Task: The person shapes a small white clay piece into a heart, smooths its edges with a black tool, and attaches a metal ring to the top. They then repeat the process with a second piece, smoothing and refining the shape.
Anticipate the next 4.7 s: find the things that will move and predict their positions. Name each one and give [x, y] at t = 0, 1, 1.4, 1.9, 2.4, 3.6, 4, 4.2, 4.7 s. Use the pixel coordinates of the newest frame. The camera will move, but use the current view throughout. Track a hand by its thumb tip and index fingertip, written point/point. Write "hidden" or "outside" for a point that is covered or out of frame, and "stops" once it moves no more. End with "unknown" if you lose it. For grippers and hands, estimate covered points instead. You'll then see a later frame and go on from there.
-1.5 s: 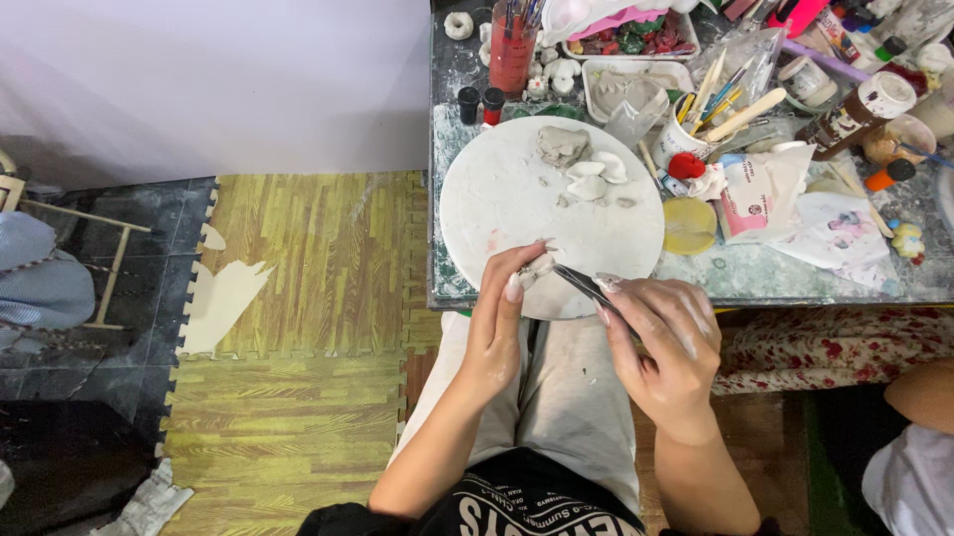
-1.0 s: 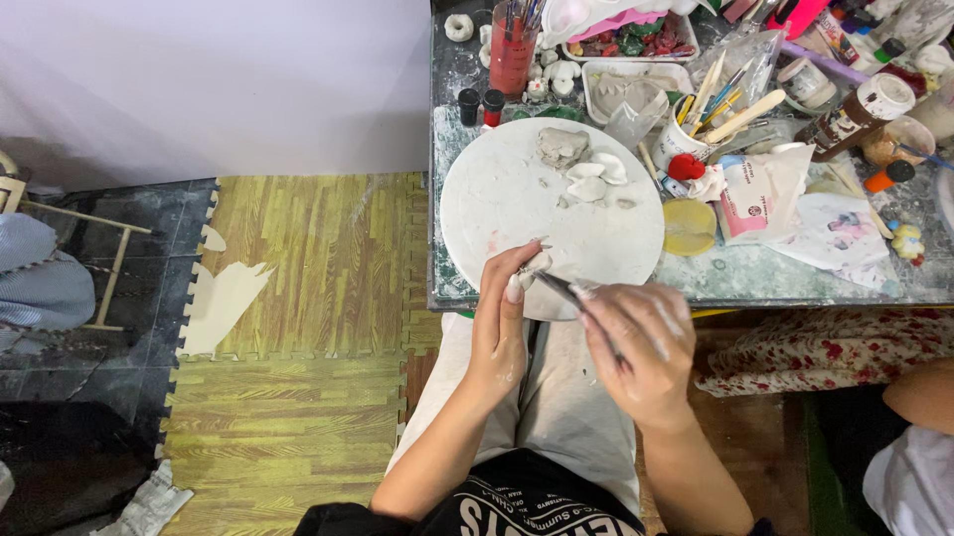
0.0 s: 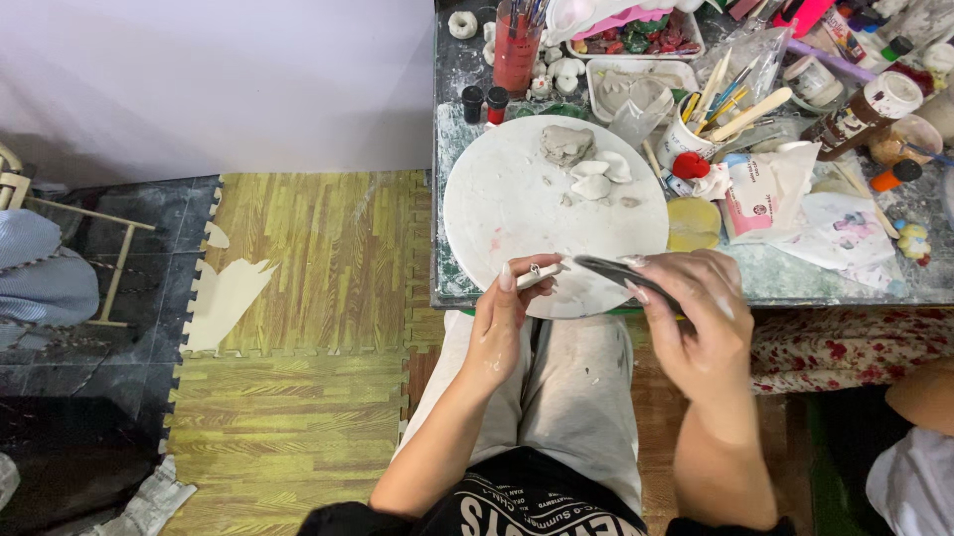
flat black smoothing tool: [626, 278] [601, 273] [598, 273] [580, 276] [606, 275] [605, 274] [594, 300] [598, 291] [586, 279]
left hand: [503, 272]/[554, 262] [496, 266]/[546, 265] [496, 269]/[543, 264] [496, 268]/[540, 262] [485, 261]/[539, 267] [505, 268]/[541, 266] [492, 261]/[540, 252] [494, 264]/[537, 252] [507, 266]/[540, 257]
right hand: [632, 286]/[636, 265] [623, 286]/[611, 262] [619, 288]/[602, 263] [616, 291]/[590, 273] [615, 286]/[612, 260] [598, 269]/[608, 239] [588, 290]/[602, 269] [597, 279]/[612, 262] [588, 270]/[601, 256]

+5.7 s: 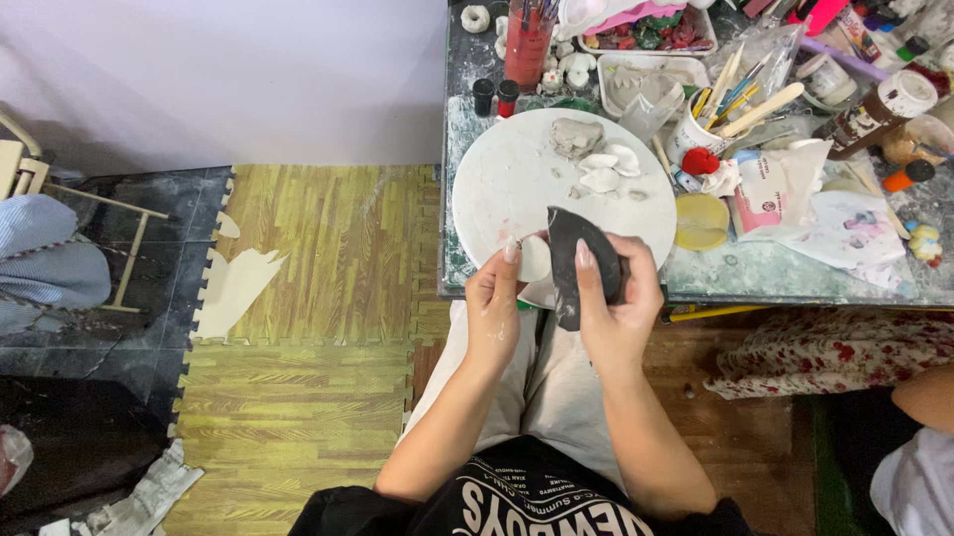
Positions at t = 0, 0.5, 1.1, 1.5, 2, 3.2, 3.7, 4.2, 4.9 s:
flat black smoothing tool: [580, 264] [579, 266] [576, 290] [587, 292] [603, 277] [566, 304] [567, 309] [622, 298] [615, 313]
left hand: [511, 248]/[543, 237] [510, 245]/[542, 237] [510, 243]/[543, 237] [517, 248]/[548, 242] [524, 256]/[554, 252] [501, 247]/[539, 233] [495, 242]/[531, 226] [516, 250]/[556, 227] [491, 258]/[529, 233]
right hand: [585, 255]/[599, 248] [581, 258]/[596, 250] [583, 275]/[596, 266] [591, 274]/[604, 262] [597, 264]/[605, 244] [570, 292]/[591, 290] [569, 299]/[590, 293] [640, 287]/[652, 280] [634, 296]/[643, 290]

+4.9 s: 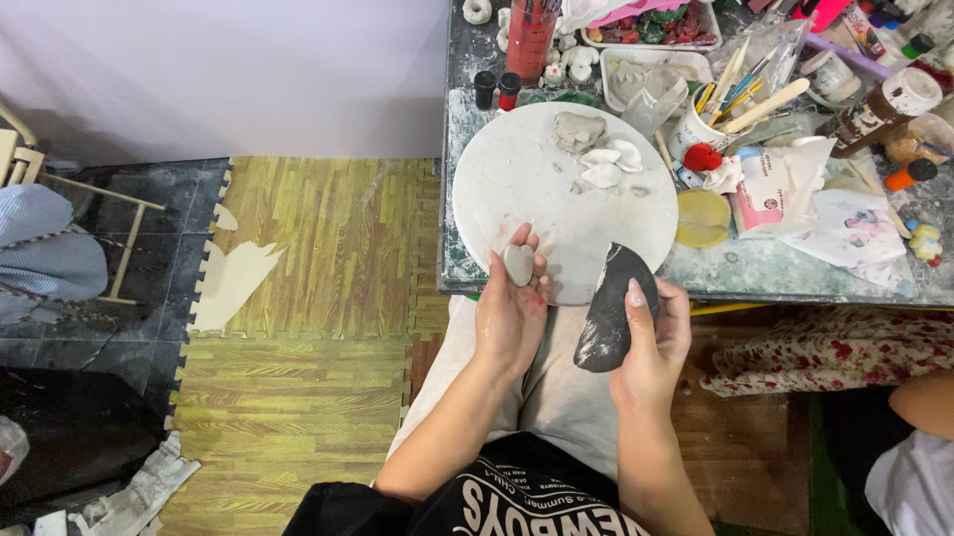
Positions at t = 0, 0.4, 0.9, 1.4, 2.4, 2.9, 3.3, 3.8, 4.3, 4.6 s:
flat black smoothing tool: [616, 308] [607, 312] [598, 275] [598, 266] [587, 292] [599, 287] [577, 261] [576, 264] [566, 263] [613, 287]
left hand: [491, 252]/[529, 227] [520, 259]/[509, 220] [519, 253]/[516, 226] [521, 251]/[500, 216] [508, 246]/[507, 222] [503, 242]/[514, 218] [502, 241]/[521, 215] [496, 240]/[513, 215] [491, 243]/[506, 219] [486, 240]/[506, 217]
right hand: [634, 291]/[644, 285] [621, 297]/[632, 286] [594, 264]/[609, 245] [587, 257]/[595, 230] [584, 279]/[599, 269] [594, 279]/[611, 267] [577, 255]/[598, 237] [576, 260]/[593, 243] [568, 262]/[582, 242] [606, 282]/[627, 263]

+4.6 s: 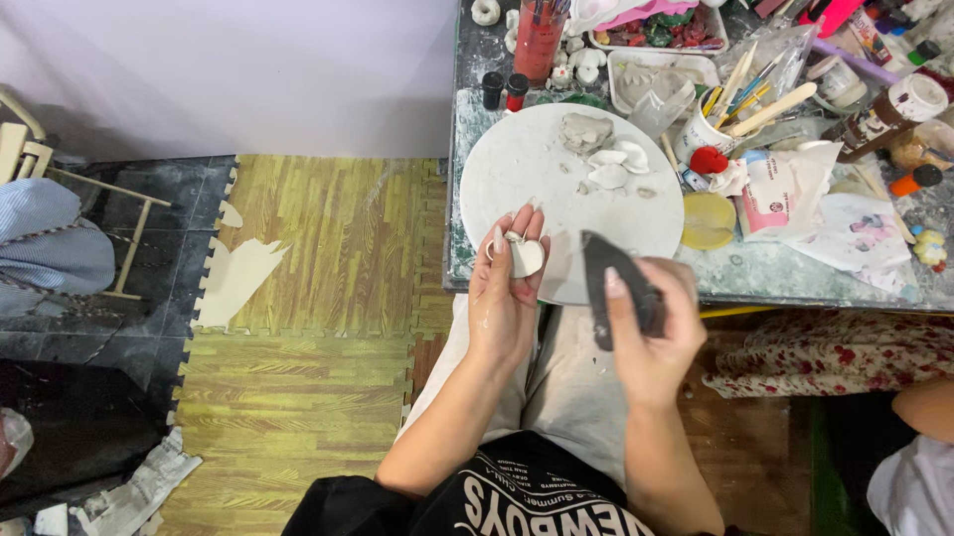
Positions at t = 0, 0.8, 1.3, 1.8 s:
flat black smoothing tool: [619, 289] [583, 284] stops
left hand: [493, 240]/[513, 217] [507, 256]/[527, 217] stops
right hand: [612, 283]/[634, 265] [599, 295]/[594, 279] [594, 293]/[589, 278] [592, 294]/[590, 279]

